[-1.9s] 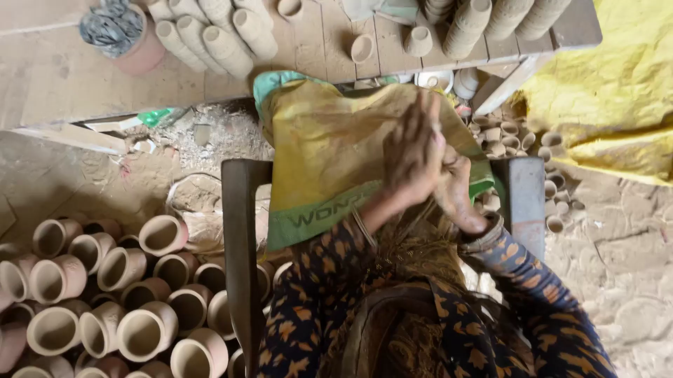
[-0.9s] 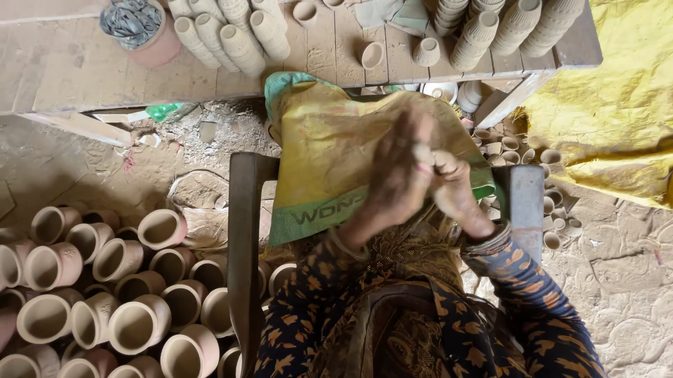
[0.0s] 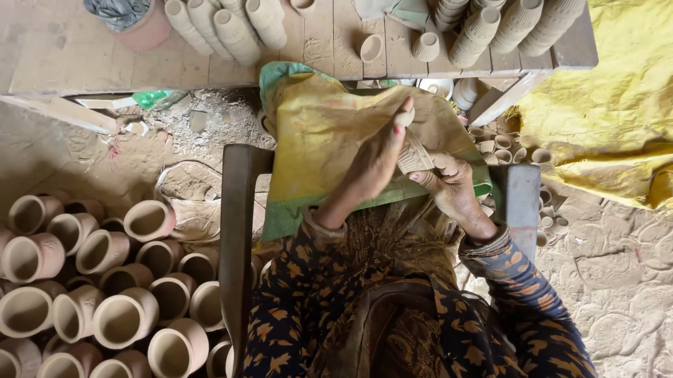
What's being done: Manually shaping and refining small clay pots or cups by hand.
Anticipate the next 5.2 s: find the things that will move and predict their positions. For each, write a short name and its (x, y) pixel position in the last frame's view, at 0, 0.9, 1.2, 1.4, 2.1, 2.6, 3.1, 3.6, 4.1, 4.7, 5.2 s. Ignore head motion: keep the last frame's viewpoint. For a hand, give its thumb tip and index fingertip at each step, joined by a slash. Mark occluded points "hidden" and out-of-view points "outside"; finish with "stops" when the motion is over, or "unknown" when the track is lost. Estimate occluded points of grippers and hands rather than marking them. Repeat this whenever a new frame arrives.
small patterned clay cup: (413, 156) (438, 163) (435, 163) (422, 171) (434, 161) (434, 147) (426, 158) (423, 153) (414, 155) (427, 154) (406, 177)
piece of sandpaper: (405, 118) (428, 162) (425, 161) (407, 157) (424, 158) (424, 157) (408, 153) (407, 152) (372, 136) (415, 164) (396, 151)
left hand: (401, 130)/(406, 101) (424, 170)/(421, 143) (424, 172)/(421, 144) (408, 146)/(407, 129) (426, 176)/(421, 142) (428, 168)/(424, 142) (411, 148)/(417, 135) (411, 154)/(416, 149) (379, 144)/(390, 139) (418, 169)/(414, 134) (394, 150)/(409, 139)
right hand: (413, 175)/(412, 161) (422, 164)/(418, 159) (427, 167)/(416, 161) (409, 173)/(402, 171) (423, 167)/(419, 151) (432, 165)/(425, 151) (423, 170)/(418, 166) (417, 172)/(412, 163) (415, 175)/(412, 163) (424, 172)/(416, 165) (398, 195)/(391, 193)

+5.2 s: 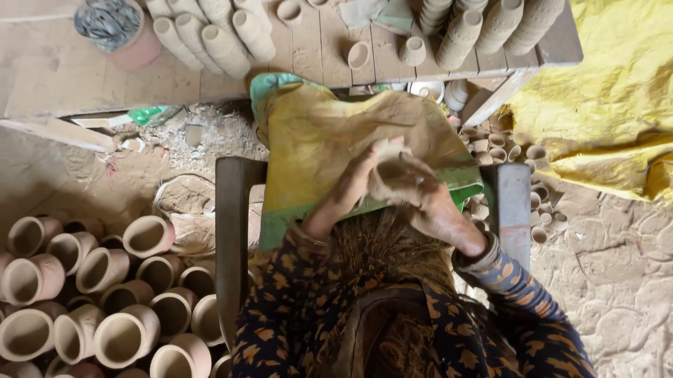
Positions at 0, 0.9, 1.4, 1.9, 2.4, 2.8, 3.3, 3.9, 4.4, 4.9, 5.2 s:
small patterned clay cup: (395, 178) (410, 178) (408, 180) (415, 175) (389, 189) (379, 193) (377, 193) (387, 195) (389, 188) (392, 186) (424, 156)
piece of sandpaper: (385, 153) (392, 164) (385, 163) (399, 175) (381, 163) (388, 168) (360, 205) (380, 155) (383, 158) (375, 199) (376, 167)
left hand: (382, 153)/(397, 141) (386, 158)/(396, 140) (386, 161)/(391, 139) (383, 158)/(386, 148) (374, 157)/(388, 145) (365, 151)/(396, 145) (366, 166)/(402, 165) (387, 160)/(394, 145) (375, 158)/(402, 160) (377, 153)/(409, 156) (358, 150)/(381, 136)
right hand: (389, 196)/(381, 195) (406, 189)/(397, 183) (400, 186)/(391, 175) (402, 183)/(396, 180) (378, 210)/(378, 191) (378, 213)/(368, 204) (382, 215)/(372, 211) (383, 208)/(378, 199) (374, 216)/(373, 195) (404, 203)/(402, 197) (438, 172)/(433, 154)

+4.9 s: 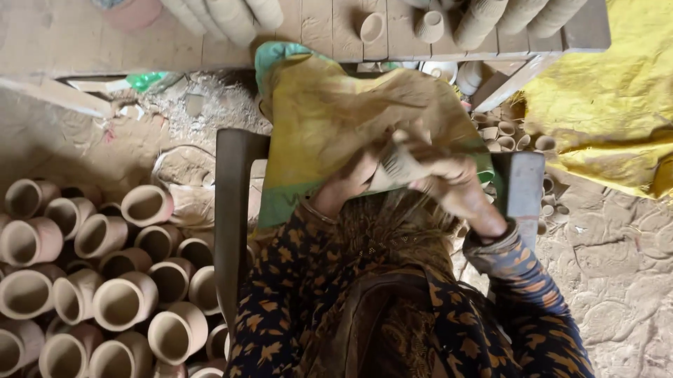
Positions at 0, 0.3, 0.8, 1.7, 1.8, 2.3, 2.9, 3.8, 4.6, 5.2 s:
small patterned clay cup: (401, 165) (436, 135) (457, 143) (418, 125) (418, 125) (401, 137) (415, 135) (430, 130) (421, 137) (424, 138)
piece of sandpaper: (382, 178) (384, 145) (390, 134) (384, 141) (384, 141) (380, 153) (395, 137) (420, 146) (406, 137) (416, 145)
left hand: (388, 130)/(421, 135) (367, 125)/(391, 113) (379, 133)/(390, 103) (371, 128)/(386, 102) (369, 128)/(386, 103) (376, 131)/(387, 107) (398, 144)/(399, 113) (419, 149)/(420, 125) (411, 141)/(411, 118) (416, 146)/(412, 125)
right hand: (412, 184)/(411, 176) (450, 154)/(447, 133) (472, 118)/(455, 128) (444, 125)/(428, 113) (445, 124)/(427, 113) (407, 166)/(406, 132) (414, 151)/(413, 137) (427, 142)/(423, 137) (416, 150)/(413, 142) (420, 148)/(414, 141)

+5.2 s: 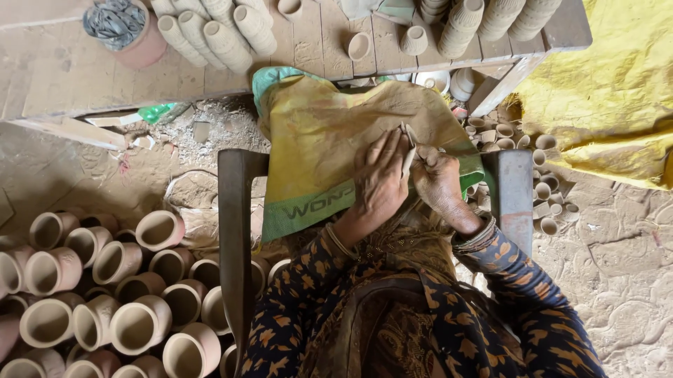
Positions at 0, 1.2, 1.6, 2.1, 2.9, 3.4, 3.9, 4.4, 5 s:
small patterned clay cup: (416, 149) (412, 153) (410, 152) (394, 151) (426, 156) (393, 163) (397, 156) (402, 155) (403, 157)
piece of sandpaper: (409, 156) (401, 153) (396, 150) (360, 132) (418, 162) (374, 183) (381, 181) (375, 147) (375, 161)
left hand: (409, 158)/(404, 138) (402, 154)/(399, 137) (398, 153)/(398, 135) (365, 141)/(375, 133) (415, 171)/(411, 143) (362, 144)/(384, 132) (370, 149)/(389, 138) (379, 156)/(385, 134) (364, 154)/(377, 139)
right hand: (414, 159)/(407, 153) (411, 165)/(402, 156) (409, 167)/(402, 157) (401, 170)/(396, 160) (424, 160)/(414, 153) (414, 168)/(407, 159) (424, 154)/(414, 140) (397, 182)/(407, 136) (394, 172)/(399, 164)

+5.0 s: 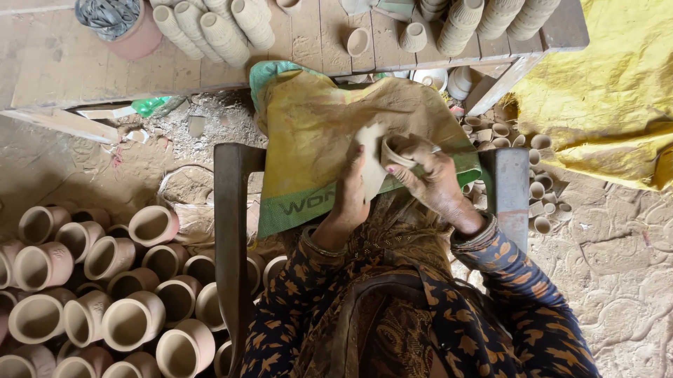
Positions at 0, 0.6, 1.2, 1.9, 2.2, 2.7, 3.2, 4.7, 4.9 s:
small patterned clay cup: (399, 153) (398, 146) (411, 139) (401, 155) (397, 161) (427, 153) (428, 172) stops
piece of sandpaper: (370, 158) (363, 152) (386, 162) (409, 140) (364, 105) (358, 134) (408, 141) (417, 127) (416, 140)
left hand: (360, 150)/(373, 135) (354, 151)/(361, 131) (399, 170)/(380, 134) (417, 144)/(404, 103) (358, 108)/(357, 80) (345, 131)/(351, 100) (400, 155)/(409, 120) (422, 150)/(422, 127) (451, 194)/(447, 155)
right hand: (390, 168)/(395, 160) (402, 167)/(401, 153) (412, 164)/(413, 147) (415, 159)/(416, 158) (408, 178)/(406, 164) (449, 138)/(426, 131) (458, 141)/(430, 144) (425, 159)/(422, 146) (426, 159)/(422, 148)

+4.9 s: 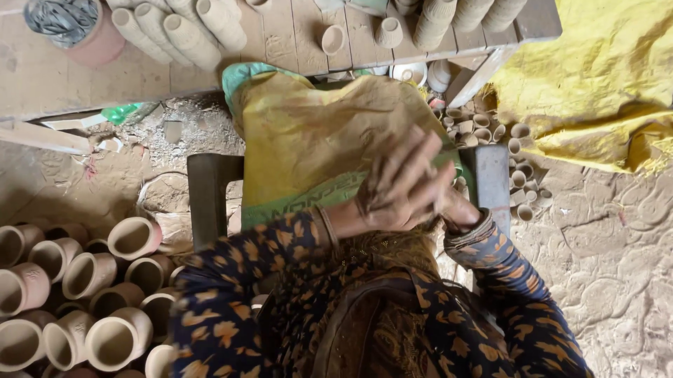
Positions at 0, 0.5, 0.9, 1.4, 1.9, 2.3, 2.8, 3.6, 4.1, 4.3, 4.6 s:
small patterned clay cup: (413, 170) (409, 166) (409, 169) (410, 173) (411, 177) hidden hidden (444, 164) (434, 170) (428, 177) (429, 180)
piece of sandpaper: (401, 142) (401, 175) (400, 179) (397, 186) (395, 193) hidden hidden (378, 154) (384, 143) (410, 171) (411, 174)
left hand: (438, 195)/(432, 156) (414, 126)/(424, 114) (441, 230)/(461, 217) (425, 166)/(414, 127) (426, 172)/(428, 131) (449, 225)/(465, 201) (406, 165)/(405, 133) (362, 132)/(380, 124) (384, 152)/(386, 127) (411, 179)/(409, 148) (420, 188)/(421, 147)
right hand: (412, 159)/(408, 148) (419, 158)/(408, 143) (419, 160)/(413, 160) (384, 148)/(400, 128) (410, 173)/(403, 155) (414, 173)/(401, 171) (407, 178)/(393, 177) (417, 178)/(445, 144) (456, 140)/(426, 140) (448, 150)/(423, 145) (446, 160)/(419, 151)

